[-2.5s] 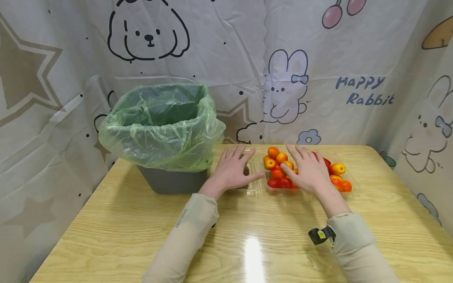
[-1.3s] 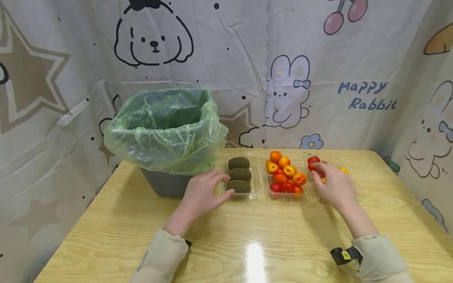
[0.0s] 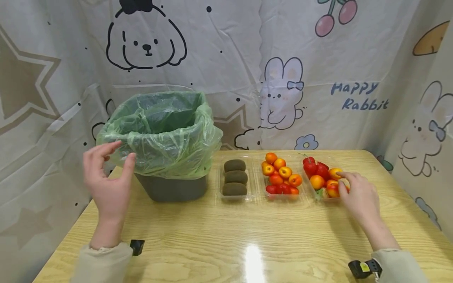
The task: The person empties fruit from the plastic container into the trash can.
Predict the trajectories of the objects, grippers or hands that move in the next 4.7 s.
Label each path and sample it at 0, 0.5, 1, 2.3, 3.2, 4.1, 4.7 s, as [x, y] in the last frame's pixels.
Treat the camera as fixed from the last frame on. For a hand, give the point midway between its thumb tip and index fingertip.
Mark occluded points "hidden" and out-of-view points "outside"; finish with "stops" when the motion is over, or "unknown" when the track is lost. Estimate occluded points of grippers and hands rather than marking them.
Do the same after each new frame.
clear plastic clamshell fruit container: [326, 179] [326, 179] [326, 179] [326, 179] [326, 182] [323, 160] [306, 142]
left hand: [130, 148] [117, 129] [116, 125] [119, 123] stops
right hand: [336, 178] [345, 173] [345, 175] [338, 181] [340, 185] [335, 162] [318, 141]

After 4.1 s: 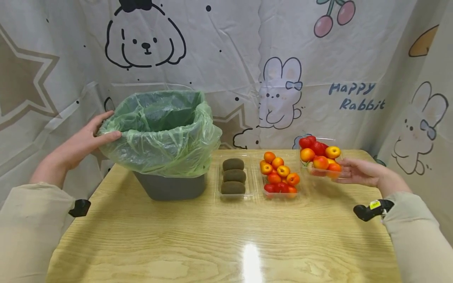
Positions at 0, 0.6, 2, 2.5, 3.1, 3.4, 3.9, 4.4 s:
clear plastic clamshell fruit container: [321, 159] [305, 141] [257, 109] [237, 102] [218, 90] [207, 85] [193, 92] [188, 94]
right hand: [332, 161] [316, 140] [272, 105] [253, 96] [236, 81] [226, 76] [209, 74] [196, 81]

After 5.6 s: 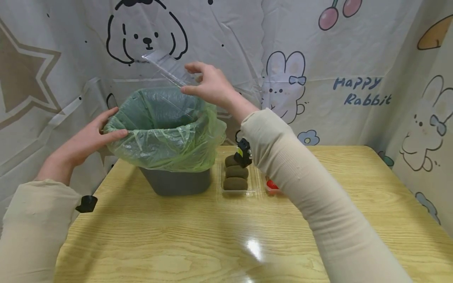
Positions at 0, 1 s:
clear plastic clamshell fruit container: [177, 79] [175, 69]
right hand: [183, 78] [203, 69]

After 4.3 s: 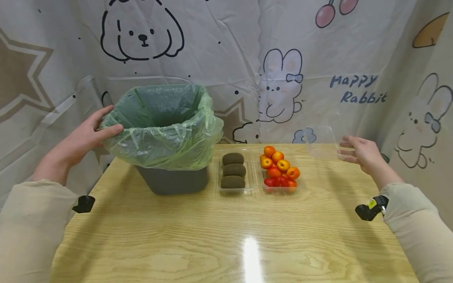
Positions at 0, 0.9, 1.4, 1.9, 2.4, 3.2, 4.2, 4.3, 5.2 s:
clear plastic clamshell fruit container: [326, 143] [330, 167] [328, 171] stops
right hand: [340, 138] [347, 158] [346, 167] unknown

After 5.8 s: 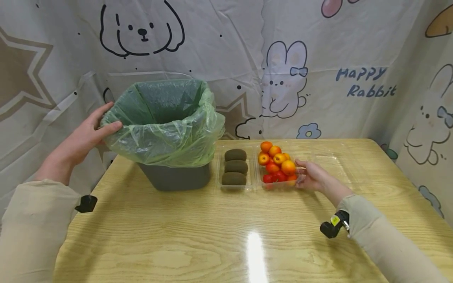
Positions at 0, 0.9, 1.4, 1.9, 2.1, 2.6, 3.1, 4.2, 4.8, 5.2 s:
clear plastic clamshell fruit container: [277, 167] [286, 148] [284, 136] [275, 122] [270, 115] [254, 98] [238, 83] [204, 79] [197, 81] [190, 85]
right hand: [292, 161] [296, 143] [294, 131] [285, 118] [282, 111] [267, 94] [255, 79] [224, 70] [213, 64] [202, 67]

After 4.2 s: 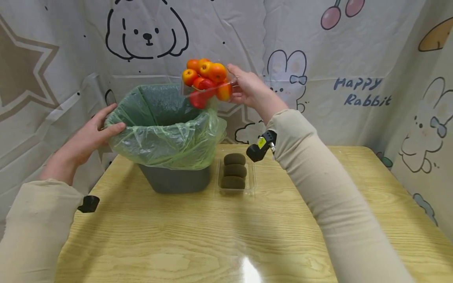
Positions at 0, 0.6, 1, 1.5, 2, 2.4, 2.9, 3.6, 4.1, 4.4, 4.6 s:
clear plastic clamshell fruit container: [207, 83] [200, 86] [194, 89] [192, 90] [191, 86] [187, 86] [180, 83] [178, 77] [183, 66] [192, 60] [203, 56]
right hand: [227, 76] [217, 70] [206, 72] [197, 75] [194, 76] [187, 80] [185, 72] [193, 67] [208, 65] [217, 65] [226, 67]

